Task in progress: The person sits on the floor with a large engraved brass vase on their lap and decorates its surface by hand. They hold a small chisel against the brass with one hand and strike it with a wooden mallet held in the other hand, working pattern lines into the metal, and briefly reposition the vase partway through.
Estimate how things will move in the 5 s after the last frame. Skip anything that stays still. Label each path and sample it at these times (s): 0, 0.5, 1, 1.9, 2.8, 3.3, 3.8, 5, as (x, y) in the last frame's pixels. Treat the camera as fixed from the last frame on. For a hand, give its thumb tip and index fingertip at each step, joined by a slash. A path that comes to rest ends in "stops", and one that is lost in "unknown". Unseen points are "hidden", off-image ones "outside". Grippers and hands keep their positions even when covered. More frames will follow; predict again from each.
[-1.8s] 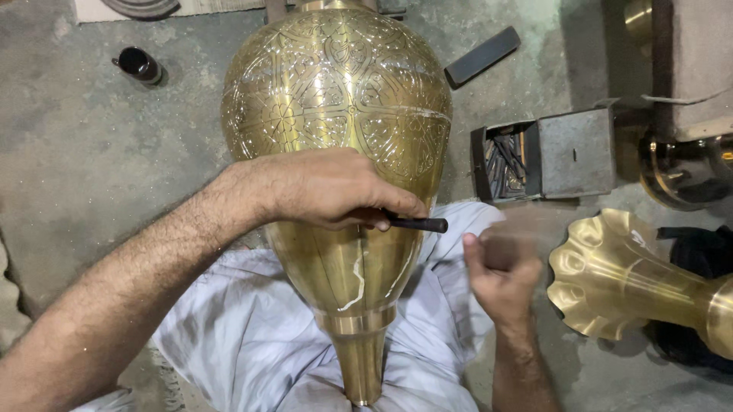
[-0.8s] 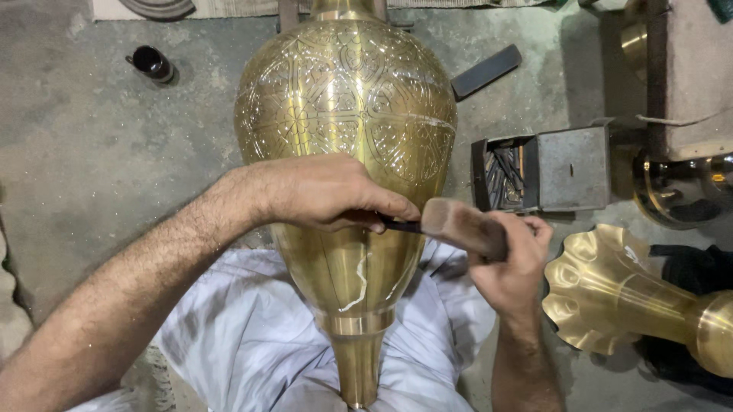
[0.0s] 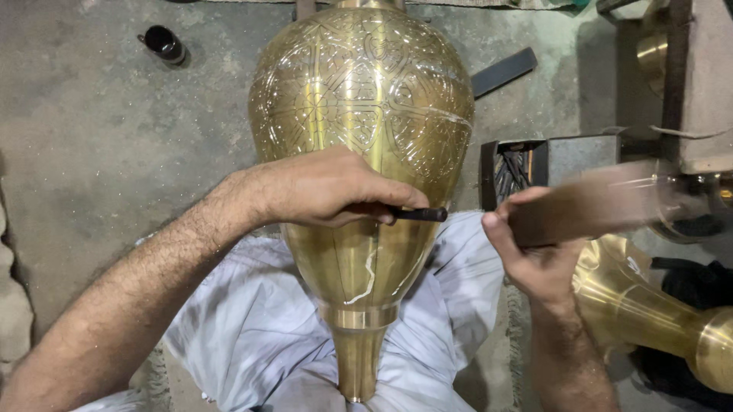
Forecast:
small dark metal chisel: (413, 214) (403, 199) (375, 182) (338, 191) (347, 209) (362, 204) (378, 199) (425, 239)
wooden stick mallet: (578, 209) (595, 157) (525, 101) (373, 112) (391, 150) (306, 209) (449, 156) (555, 267)
left hand: (386, 225)/(429, 205) (382, 215)/(409, 191) (368, 206)/(379, 170) (346, 218)/(331, 184) (353, 229)/(344, 209) (353, 236)/(344, 221) (374, 224)/(369, 183) (383, 249)/(444, 231)
right hand: (483, 218)/(510, 199) (490, 201)/(515, 173) (490, 155)/(499, 139) (454, 133)/(435, 93) (454, 140)/(445, 118) (396, 167)/(376, 146) (488, 183)/(492, 155) (487, 263)/(508, 258)

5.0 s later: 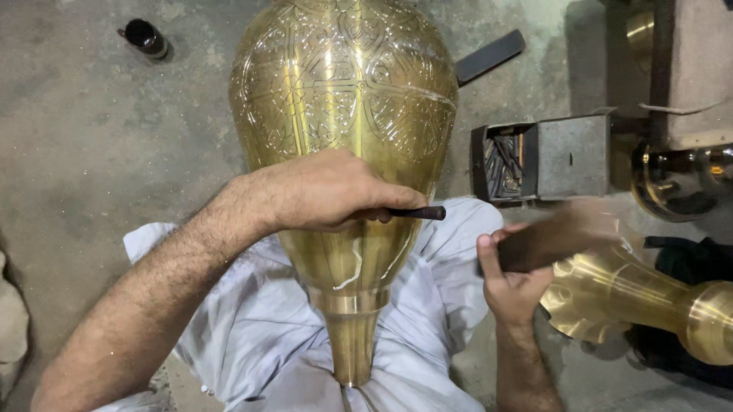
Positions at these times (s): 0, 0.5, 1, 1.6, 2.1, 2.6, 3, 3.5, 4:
small dark metal chisel: (410, 212) (417, 166) (422, 173) (417, 172) (397, 147) (347, 129) (315, 189) (316, 188) (317, 173)
wooden stick mallet: (547, 238) (487, 228) (496, 190) (525, 188) (599, 123) (471, 98) (394, 94) (339, 124) (245, 130)
left hand: (368, 224)/(429, 203) (393, 195)/(444, 161) (392, 178)/(437, 165) (391, 180)/(427, 169) (384, 168)/(407, 134) (354, 154)/(339, 112) (342, 189)/(314, 172) (340, 190)/(328, 176) (338, 186)/(335, 168)
right hand: (478, 239)/(499, 232) (448, 250)/(465, 233) (467, 218)/(487, 198) (490, 198)/(510, 181) (518, 157)/(545, 132) (496, 143)/(511, 111) (482, 89)/(476, 47) (388, 99)/(377, 51) (389, 81)/(369, 53)

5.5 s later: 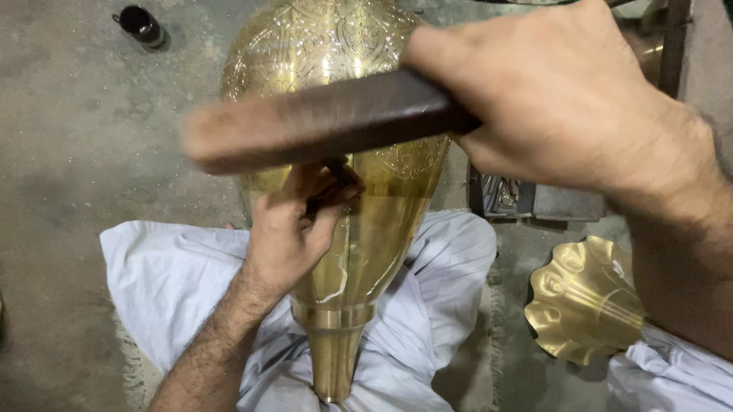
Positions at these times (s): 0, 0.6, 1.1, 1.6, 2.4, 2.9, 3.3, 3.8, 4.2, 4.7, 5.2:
small dark metal chisel: (341, 173) (339, 175) (355, 183) (383, 198) (386, 260) (299, 255) (286, 256) (271, 256) (240, 273) (249, 274) (273, 271)
wooden stick mallet: (366, 114) (385, 117) (400, 126) (496, 133) (495, 259) (402, 212) (302, 263) (283, 217) (222, 261) (276, 251) (298, 242)
left hand: (340, 194)/(334, 159) (344, 195)/(333, 161) (356, 203)/(355, 173) (367, 221)/(382, 186) (352, 270)/(395, 252) (315, 261)/(305, 246) (305, 268)/(292, 250) (274, 269)/(270, 255) (252, 282)/(244, 269) (251, 283)/(249, 269) (272, 286)/(274, 265)
right hand: (442, 99)/(428, 74) (470, 105)/(444, 69) (484, 116)/(461, 86) (476, 176)/(482, 154) (440, 263)/(460, 252) (437, 229)/(436, 208) (376, 231)/(359, 214) (362, 235)/(332, 217) (306, 258)/(279, 240) (324, 255)/(304, 238) (342, 262)/(325, 245)

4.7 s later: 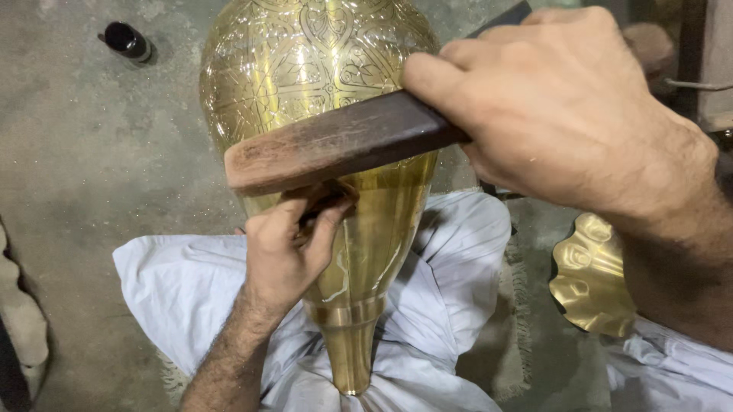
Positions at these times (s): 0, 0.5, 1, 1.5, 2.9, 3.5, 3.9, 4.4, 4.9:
small dark metal chisel: (329, 192) (364, 187) (405, 208) (398, 247) (398, 273) (324, 242) (318, 253) (307, 266) (263, 262)
wooden stick mallet: (384, 128) (416, 115) (527, 151) (464, 232) (507, 278) (415, 237) (424, 197) (362, 245) (374, 238)
left hand: (332, 208)/(329, 183) (364, 212)/(364, 176) (390, 235)/(405, 204) (376, 260)/(406, 236) (373, 278)/(410, 263) (325, 264)/(321, 232) (322, 270)/(312, 248) (316, 277)/(308, 260) (290, 273)/(273, 257)
right hand: (474, 123)/(441, 87) (493, 147)/(474, 104) (492, 196)/(503, 173) (469, 246)/(486, 236) (451, 266)/(472, 258) (422, 258)/(430, 237) (428, 236)/(431, 204) (405, 244)/(385, 219) (413, 237)/(414, 217)

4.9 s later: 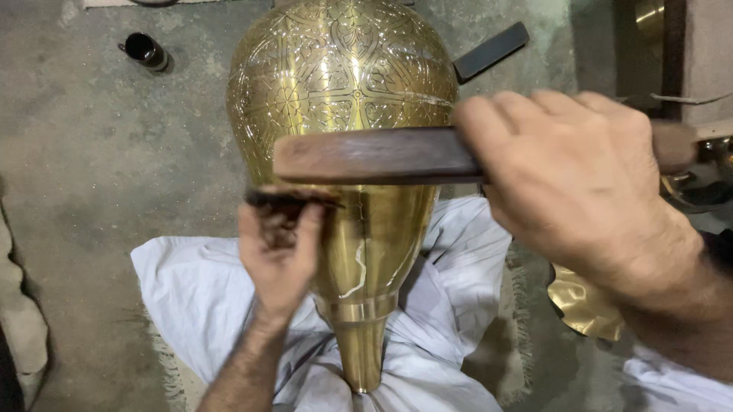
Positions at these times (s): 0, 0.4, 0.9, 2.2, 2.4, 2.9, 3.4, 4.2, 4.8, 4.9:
small dark metal chisel: (291, 199) (378, 166) (410, 209) (403, 213) (405, 206) (405, 188) (392, 171) (372, 160) (363, 173) (363, 166)
wooden stick mallet: (429, 154) (472, 213) (446, 227) (499, 261) (499, 247) (549, 208) (555, 163) (483, 151) (473, 164) (552, 134)
left hand: (321, 214)/(303, 195) (367, 193)/(384, 153) (384, 210)/(430, 211) (376, 204)/(415, 213) (380, 203)/(420, 207) (381, 195)/(414, 183) (372, 185)/(399, 164) (357, 183)/(377, 148) (351, 193)/(375, 160) (348, 192)/(367, 156)
right hand: (477, 149)/(480, 124) (436, 252)/(444, 244) (429, 259)/(448, 251) (441, 246)/(460, 243) (446, 239)/(462, 235) (469, 222)/(490, 213) (473, 198)/(490, 184) (490, 182)/(502, 150) (501, 181)/(505, 161) (492, 167)/(509, 157)

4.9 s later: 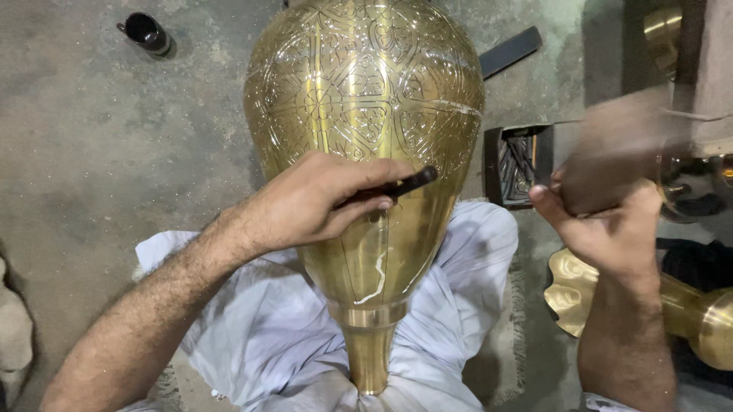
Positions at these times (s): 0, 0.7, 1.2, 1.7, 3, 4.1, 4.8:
large engraved brass vase: (365, 151) (365, 151) (365, 151) (365, 151) (392, 157) (386, 159) (386, 159)
small dark metal chisel: (409, 184) (361, 179) (324, 224) (312, 237) (461, 300) (453, 225) (462, 222)
wooden stick mallet: (613, 160) (516, 62) (361, 169) (432, 198) (518, 211) (482, 227) (469, 246)
left hand: (390, 211)/(414, 173) (360, 208)/(354, 168) (347, 224)/(338, 213) (348, 231)/(332, 222) (465, 313)/(478, 289) (412, 235)/(465, 216) (419, 226)/(470, 216)
right hand: (540, 189)/(560, 180) (540, 145)/(579, 104) (455, 138)/(470, 113) (513, 198)/(502, 162) (489, 234)/(493, 226) (472, 265)/(494, 250) (455, 274)/(474, 268)

